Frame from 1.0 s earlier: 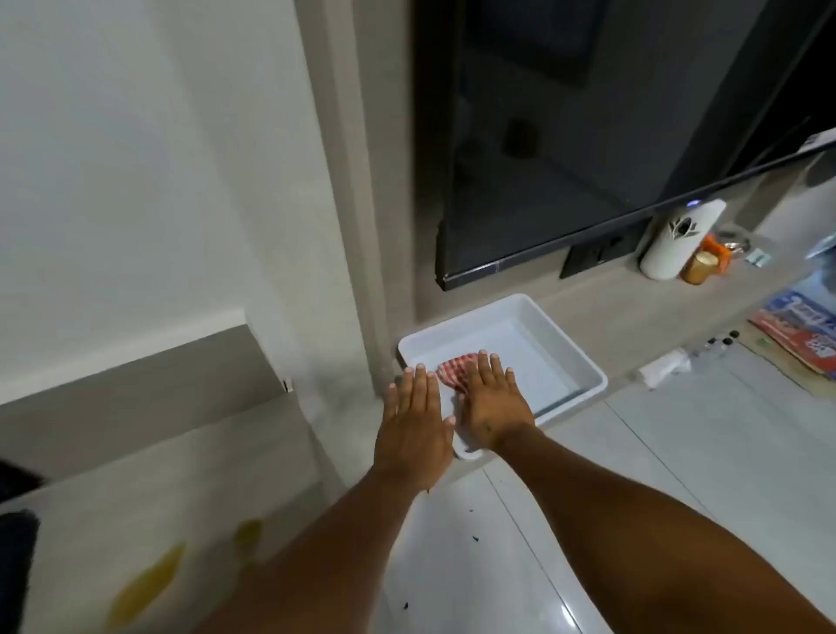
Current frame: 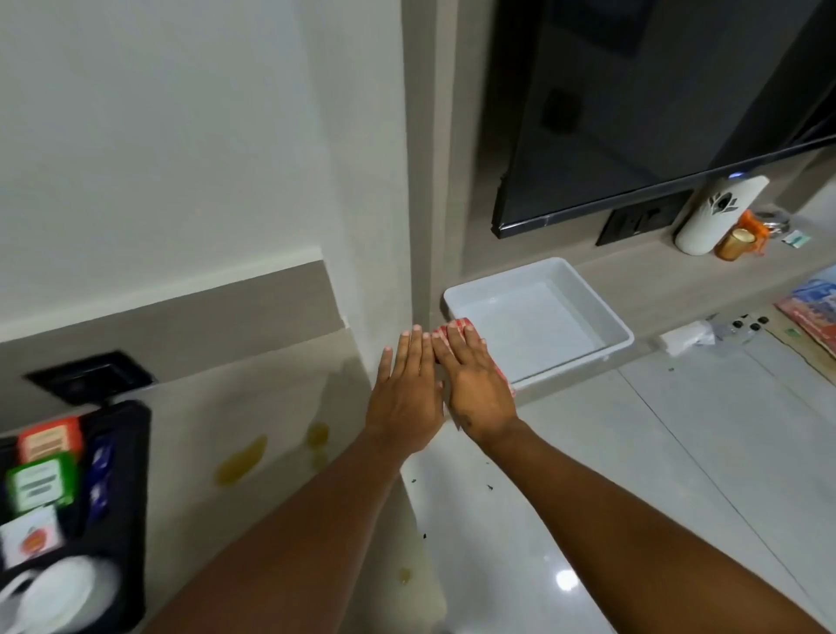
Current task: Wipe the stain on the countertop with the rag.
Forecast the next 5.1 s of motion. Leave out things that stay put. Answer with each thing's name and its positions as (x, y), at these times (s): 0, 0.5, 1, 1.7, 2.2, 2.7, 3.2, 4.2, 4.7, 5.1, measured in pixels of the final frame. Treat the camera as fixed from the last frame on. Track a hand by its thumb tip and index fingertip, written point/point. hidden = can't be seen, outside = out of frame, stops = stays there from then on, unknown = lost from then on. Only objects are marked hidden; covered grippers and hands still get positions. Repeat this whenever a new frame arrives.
red and white checkered rag: (473, 356) (392, 583) (385, 505) (316, 431) (279, 413) (227, 424) (202, 447) (336, 451) (337, 580) (284, 601)
left hand: (438, 376)/(427, 337) (265, 621)/(245, 553) outside/(194, 579) outside/(198, 579) outside/(197, 580) outside/(195, 577) outside/(190, 576) outside/(176, 603) outside/(179, 609) outside/(188, 603)
right hand: (435, 373)/(440, 325) (369, 606)/(369, 536) (363, 503)/(365, 466) (288, 435)/(296, 416) (250, 418)/(255, 402) (211, 440)/(196, 429) (172, 468)/(168, 458) (305, 458)/(308, 430) (312, 595)/(305, 546) (248, 615)/(263, 555)

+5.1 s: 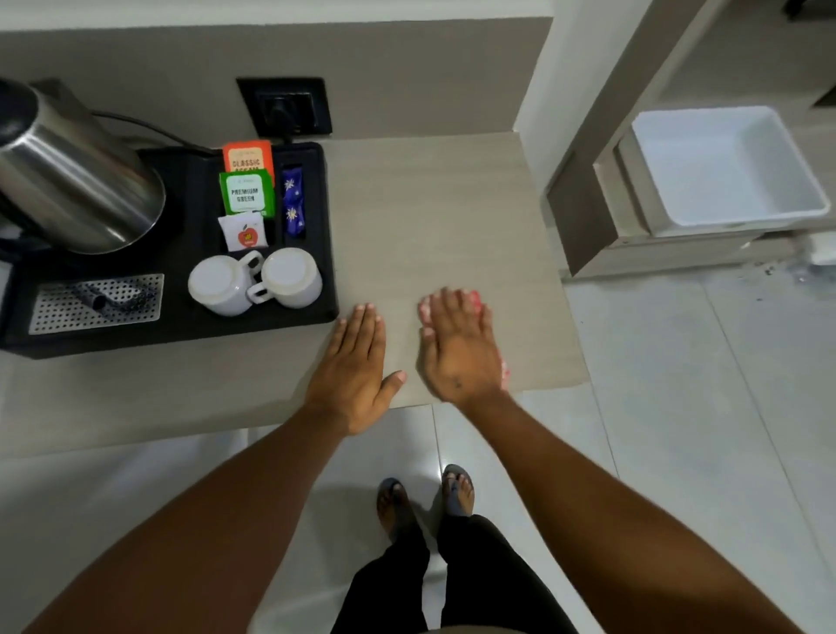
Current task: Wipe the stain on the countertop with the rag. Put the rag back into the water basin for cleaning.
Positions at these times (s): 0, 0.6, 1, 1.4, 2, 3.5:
red and white checkered rag: (460, 332) (482, 300) (519, 249) (425, 252) (384, 214) (560, 304)
left hand: (403, 370)/(376, 315) (408, 360)/(382, 305) (410, 361)/(382, 306) (410, 363)/(383, 307) (408, 363)/(382, 308) (472, 326)/(449, 276)
right hand: (434, 331)/(440, 297) (456, 302)/(460, 268) (501, 245)/(502, 227) (411, 264)/(399, 238) (371, 223)/(355, 201) (543, 300)/(532, 267)

